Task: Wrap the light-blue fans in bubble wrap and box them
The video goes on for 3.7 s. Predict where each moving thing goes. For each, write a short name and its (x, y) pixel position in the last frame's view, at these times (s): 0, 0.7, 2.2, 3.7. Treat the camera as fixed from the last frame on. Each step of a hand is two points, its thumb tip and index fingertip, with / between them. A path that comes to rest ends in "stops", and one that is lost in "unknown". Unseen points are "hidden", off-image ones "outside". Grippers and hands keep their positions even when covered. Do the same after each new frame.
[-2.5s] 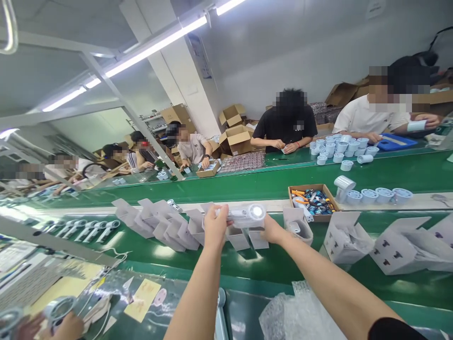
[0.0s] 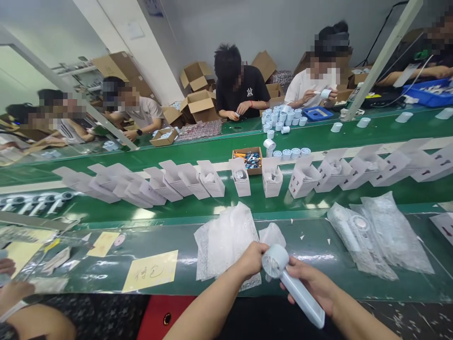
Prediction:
light-blue handheld fan: (292, 281) (305, 282) (259, 249) hidden
bubble wrap bag: (273, 236) (280, 240) (263, 252) hidden
small white box: hidden hidden (195, 179) (209, 190)
left hand: (273, 261)/(274, 264) (262, 253)/(270, 249) (246, 261)/(244, 240) (210, 169)/(208, 171)
right hand: (288, 270)/(279, 261) (293, 264)/(288, 252) (272, 241)/(279, 249) (218, 187)/(211, 187)

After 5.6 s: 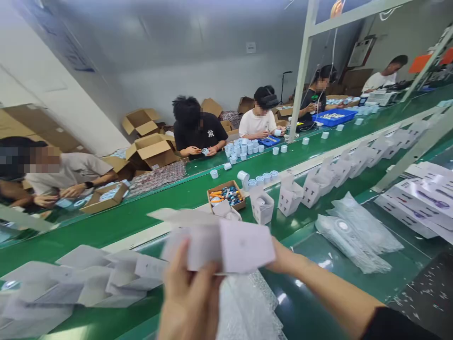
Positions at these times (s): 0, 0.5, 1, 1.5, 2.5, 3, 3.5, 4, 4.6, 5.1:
light-blue handheld fan: hidden (216, 221) (216, 221) (216, 221) (216, 221) (209, 227) (201, 234) (190, 244) (206, 248) (206, 248)
light-blue handheld fan: (347, 241) (347, 241) (345, 234) (292, 236) (158, 254) (162, 257) (166, 259) (170, 262) stops
bubble wrap bag: hidden (216, 221) (216, 221) (216, 221) (216, 221) (209, 227) (201, 234) (190, 244) (206, 248) (206, 248)
small white box: (244, 246) (347, 255) hidden hidden hidden (342, 294) stops
small white box: (195, 246) (311, 245) hidden hidden hidden (311, 279) stops
small white box: hidden (218, 224) (218, 224) (218, 224) (218, 224) (220, 221) (204, 230) (192, 245) (208, 252) (208, 252)
small white box: hidden hidden hidden (144, 279) (174, 265) (174, 256) (167, 253) (173, 265) stops
left hand: (215, 269)/(216, 264) (327, 268)/(328, 270) unknown

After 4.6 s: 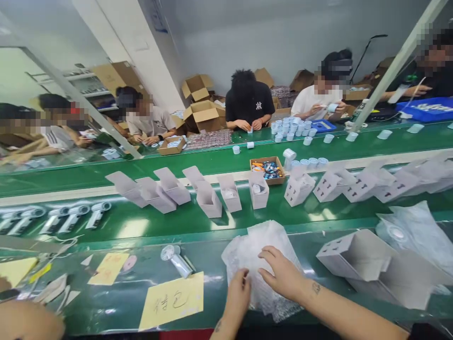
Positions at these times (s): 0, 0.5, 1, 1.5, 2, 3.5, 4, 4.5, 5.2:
light-blue handheld fan: (177, 261) (176, 261) (281, 254) (294, 305) (310, 299) (200, 239) (200, 181) (203, 176) (218, 183)
bubble wrap bag: (256, 264) (258, 275) (255, 273) (260, 265) (274, 268) (197, 237) (197, 180) (201, 176) (217, 182)
small white box: (209, 200) (209, 200) (209, 200) (209, 200) (209, 200) (224, 198) (318, 219) (315, 234) (315, 234)
small white box: (196, 179) (196, 179) (196, 179) (196, 179) (196, 179) (196, 179) (196, 179) (196, 179) (221, 189)
left hand: (249, 281)/(251, 275) (191, 258)/(187, 260) (253, 312)/(256, 301) (267, 290)/(270, 291) (272, 285)/(268, 288) (185, 233)/(180, 237) (186, 181)/(183, 182) (195, 176)/(192, 179) (213, 182)/(214, 180)
right hand: (265, 270)/(259, 257) (270, 287)/(272, 288) (273, 250)/(272, 250) (293, 306)/(271, 279) (305, 292)/(287, 280) (238, 207)/(231, 206) (335, 218)/(342, 230) (253, 191)/(247, 190) (224, 200)/(223, 187)

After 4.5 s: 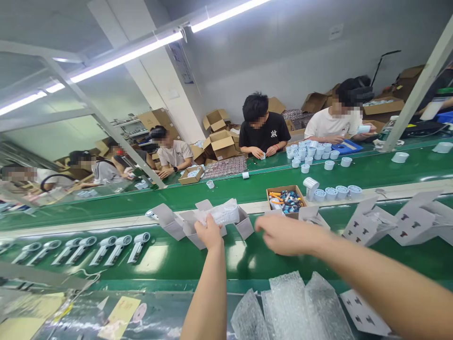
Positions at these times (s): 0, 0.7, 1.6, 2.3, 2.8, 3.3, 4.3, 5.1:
light-blue handheld fan: (218, 215) (231, 223) (239, 233) (259, 234) stops
light-blue handheld fan: hidden hidden hidden outside outside (417, 300) (143, 290) (195, 236)
bubble wrap bag: (215, 216) (232, 223) (239, 233) (259, 234) stops
small white box: (243, 224) (238, 229) (239, 237) (261, 236) stops
small white box: (200, 229) (200, 229) (200, 229) (200, 229) (200, 229) (200, 229) (211, 230) (218, 248)
left hand: (209, 215)/(207, 218) (228, 221)/(229, 219) (238, 248)/(240, 245) outside unknown
right hand: (273, 240)/(266, 238) (240, 241)/(239, 224) (243, 245)/(239, 226) outside outside unknown

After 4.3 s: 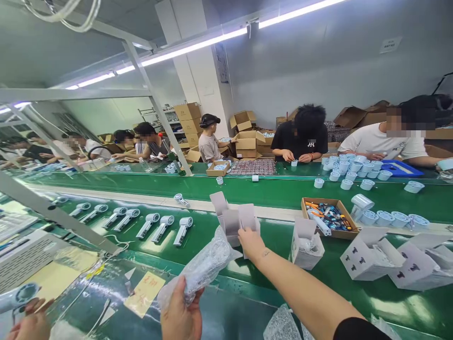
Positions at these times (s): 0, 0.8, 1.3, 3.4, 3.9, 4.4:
light-blue handheld fan: (200, 269) (245, 226) (260, 232) hidden hidden (301, 243)
light-blue handheld fan: hidden hidden hidden (288, 294) (206, 254) (212, 234)
small white box: (248, 225) (254, 245) (263, 234) (282, 237) stops
small white box: (231, 228) (231, 228) (231, 228) (231, 228) (250, 239) hidden
left hand: (184, 275)/(182, 273) (243, 230)/(241, 226) (262, 243)/(266, 234) (299, 306)/(250, 279) (188, 250)/(187, 250) (194, 231)/(191, 232)
right hand: (240, 239)/(238, 235) (259, 249)/(257, 232) (271, 245)/(267, 230) (289, 255)/(283, 253) (239, 225)/(240, 222) unknown

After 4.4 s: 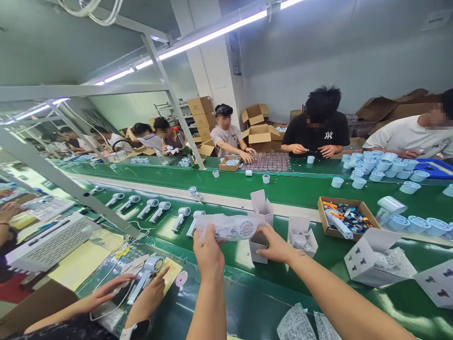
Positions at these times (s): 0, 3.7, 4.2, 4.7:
light-blue handheld fan: (228, 228) (304, 246) stops
light-blue handheld fan: hidden hidden (306, 236) (222, 224)
small white box: (260, 204) hidden (246, 222) (246, 234)

